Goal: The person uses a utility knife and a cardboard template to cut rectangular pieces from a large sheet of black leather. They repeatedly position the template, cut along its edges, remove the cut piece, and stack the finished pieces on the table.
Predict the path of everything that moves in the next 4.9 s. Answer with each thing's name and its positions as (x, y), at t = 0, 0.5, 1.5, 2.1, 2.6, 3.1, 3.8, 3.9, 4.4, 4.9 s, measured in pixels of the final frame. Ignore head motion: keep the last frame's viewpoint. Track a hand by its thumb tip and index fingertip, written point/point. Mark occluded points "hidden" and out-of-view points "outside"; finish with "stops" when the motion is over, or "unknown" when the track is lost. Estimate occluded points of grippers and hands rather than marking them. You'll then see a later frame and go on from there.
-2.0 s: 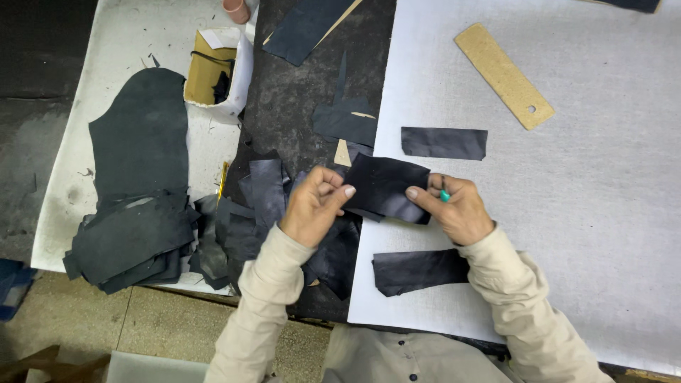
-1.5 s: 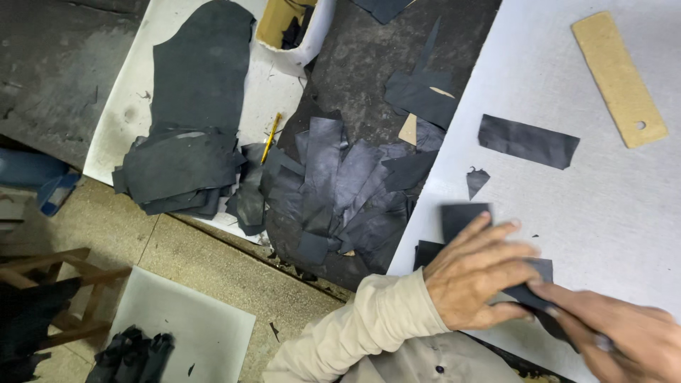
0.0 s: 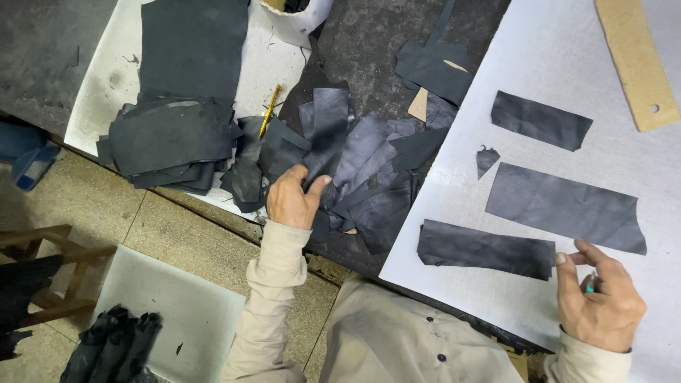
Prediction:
green utility knife: (589, 286) (516, 313) (558, 269) (552, 297) (536, 293) (543, 300) (516, 315) (575, 329) (660, 358) (516, 295)
black leather strip: (326, 144) (420, 253) (486, 254) stops
broad black leather offcut: hidden hidden hidden hidden (368, 213) (342, 197) (460, 302) (495, 305) (582, 304) (520, 256)
left hand: (326, 178)/(307, 178) (398, 260)/(410, 246) (434, 247)/(427, 223) (380, 212)/(367, 187) (381, 215)/(376, 207) (331, 181)/(325, 168) (430, 290)/(433, 275) (469, 287)/(473, 273) unknown
right hand: (564, 259)/(580, 251) (473, 300)/(486, 260) (524, 264)/(538, 248) (524, 274)/(543, 259) (511, 270)/(524, 256) (512, 274)/(524, 260) (483, 310)/(484, 301) (536, 314)/(530, 304) (626, 336)/(636, 338) (494, 299)/(483, 283)

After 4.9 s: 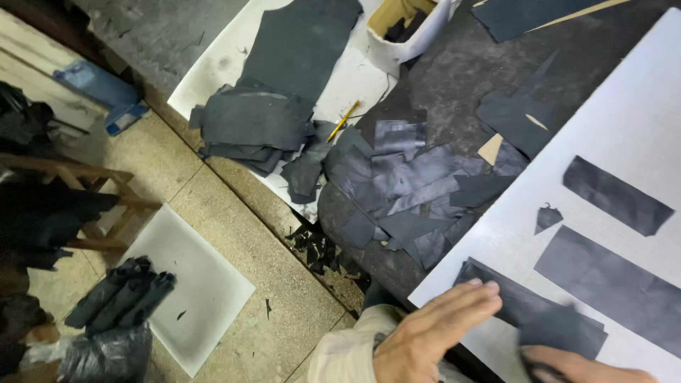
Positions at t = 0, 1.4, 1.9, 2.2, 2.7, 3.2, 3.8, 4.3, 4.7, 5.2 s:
green utility knife: (545, 372) (385, 316) (415, 327) (426, 334) (391, 330) outside outside (568, 371) (545, 349) (555, 354)
black leather strip: hidden (328, 164) (326, 163) (288, 144) (357, 313) (430, 337) (517, 324) (539, 334) stops
curved dark leather scrap: hidden hidden hidden (307, 182) (307, 182) (307, 182) (307, 182) (307, 182) (313, 190) (291, 190)
left hand: (476, 377)/(487, 311) (318, 190)/(306, 176) (317, 179)/(307, 172) (282, 141)/(275, 134) (329, 287)/(344, 287) (400, 305)/(411, 295) (475, 303)/(484, 272) (412, 266)/(409, 250) (311, 203)/(293, 200) (279, 197)/(279, 184)
right hand: (518, 368)/(510, 347) (372, 297)/(390, 282) (398, 306)/(412, 290) (405, 312)/(418, 294) (359, 325)/(363, 308) (483, 375)/(489, 364) (571, 366)/(597, 360) (575, 367)/(599, 372) (533, 331)/(559, 328) (552, 342)/(563, 328)

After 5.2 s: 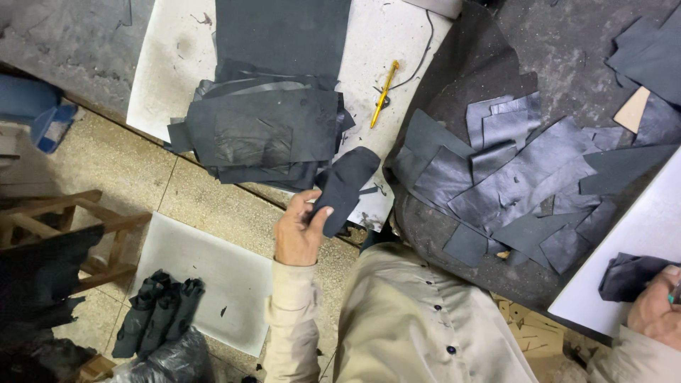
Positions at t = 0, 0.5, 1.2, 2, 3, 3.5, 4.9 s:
green utility knife: (674, 297) (668, 303) (408, 233) hidden (619, 317) (664, 354) (616, 286)
curved dark leather scrap: (338, 197) (328, 207) (300, 250) (296, 238) (490, 257) (639, 292) (551, 270)
rounded dark leather scrap: (360, 165) (360, 165) (360, 165) (348, 177) (585, 267) (635, 301) (544, 276)
left hand: (328, 211)/(321, 194) (320, 218)/(314, 203) (296, 255)/(292, 248) (290, 245)/(287, 238) (460, 256)/(478, 238) (654, 288)/(663, 276) (556, 266)/(555, 250)
right hand: (668, 285)/(679, 269) (649, 273)/(666, 264) (357, 212)/(351, 176) (351, 163)/(369, 144) (589, 284)/(591, 281) outside/(646, 317) (573, 265)/(565, 249)

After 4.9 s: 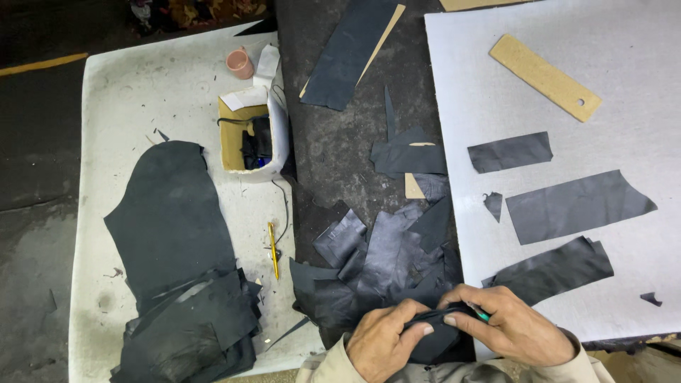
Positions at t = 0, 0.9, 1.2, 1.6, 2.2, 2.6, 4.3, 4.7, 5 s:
green utility knife: (481, 314) (473, 335) (481, 337) (506, 319) (462, 322) (477, 329) (635, 240) (560, 126) (498, 197)
curved dark leather scrap: (431, 332) (332, 159) (334, 151) (341, 183) (413, 350) (283, 294) (286, 318) stops
rounded dark leather scrap: (436, 336) (336, 163) (338, 154) (345, 189) (419, 353) (286, 296) hidden hidden hidden
left hand: (430, 327)/(426, 313) (326, 162)/(301, 149) (330, 156)/(308, 142) (341, 190)/(332, 165) (399, 350)/(400, 328) (271, 299)/(264, 294) unknown
right hand: (444, 317)/(438, 304) (441, 330)/(437, 325) (446, 320)/(444, 319) (472, 318)/(467, 299) (435, 335)/(426, 322) (449, 333)/(440, 320) (600, 243)/(596, 219) (530, 143)/(557, 125) (477, 204)/(477, 188)

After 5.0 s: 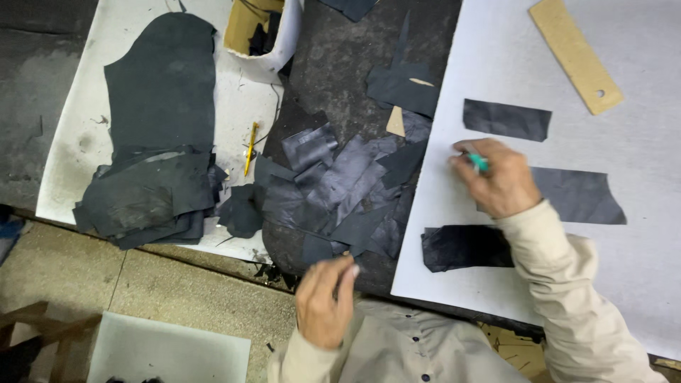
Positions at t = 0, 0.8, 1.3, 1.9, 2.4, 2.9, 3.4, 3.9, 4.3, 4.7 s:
green utility knife: (477, 161) (371, 177) (614, 253) (513, 253) (469, 244) (526, 297) (609, 160) (600, 206) (522, 268) (494, 259)
black leather strip: (343, 176) (357, 186) (503, 248) (484, 248) stops
black leather strip: hidden hidden (367, 189) (367, 189) (382, 223) (458, 290) (527, 148) (510, 128) stops
left hand: (354, 270)/(349, 258) (364, 195)/(359, 160) (455, 256)/(451, 251) (362, 208)/(340, 188) (381, 226)/(380, 217) (430, 284)/(432, 274) (481, 139)/(476, 121) (426, 165)/(420, 147) (296, 137)/(286, 123) (306, 147)/(294, 139)
right hand: (455, 160)/(461, 147) (376, 186)/(372, 167) (554, 241)/(578, 223) (488, 241)/(507, 227) (445, 242)/(447, 216) (490, 296)/(488, 291) (570, 157)/(573, 155) (565, 187)/(584, 189) (495, 253)/(508, 241) (470, 251)/(480, 234)

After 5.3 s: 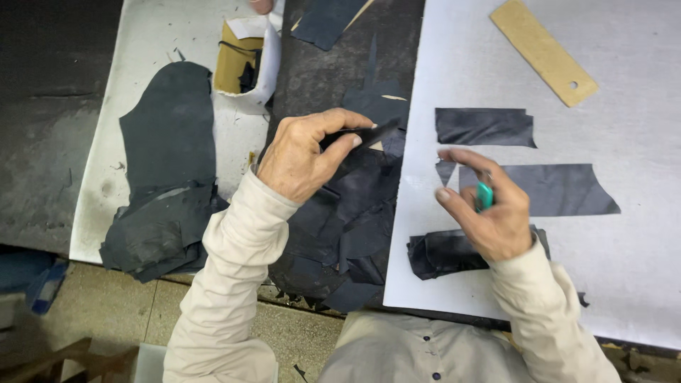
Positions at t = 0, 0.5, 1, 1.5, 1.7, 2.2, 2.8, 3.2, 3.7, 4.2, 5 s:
green utility knife: (484, 195) (544, 211) (496, 278) (567, 249) (546, 264) (487, 230) (536, 242) (514, 258) (440, 228) (508, 219) (518, 216)
black leather strip: (364, 135) (501, 235) (567, 257) (475, 261) (421, 263) (421, 263) hidden hidden hidden hidden hidden
black leather strip: hidden hidden hidden (319, 208) (319, 208) (383, 193) (477, 256) (473, 252) stops
long black leather piece: hidden hidden (284, 222) (284, 222) (284, 222) (284, 222) (284, 222) (284, 222) (341, 217) (452, 161) (462, 182)
left hand: (356, 136)/(365, 119) (406, 229)/(402, 225) (462, 272)/(470, 239) (424, 254)/(417, 238) (327, 228)/(307, 221) (381, 201)/(383, 182) (443, 261)/(431, 241) (300, 219)/(303, 199) (328, 217)/(323, 203) (377, 171)/(388, 165) (418, 173)/(403, 162)
right hand: (441, 195)/(451, 157) (515, 232)/(512, 216) (521, 283)/(504, 260) (535, 251)/(551, 232) (515, 250)/(528, 239) (447, 232)/(456, 198) (514, 254)/(518, 239) (492, 250)/(502, 234) (410, 233)/(414, 199) (509, 213)/(497, 193) (506, 214)/(527, 204)

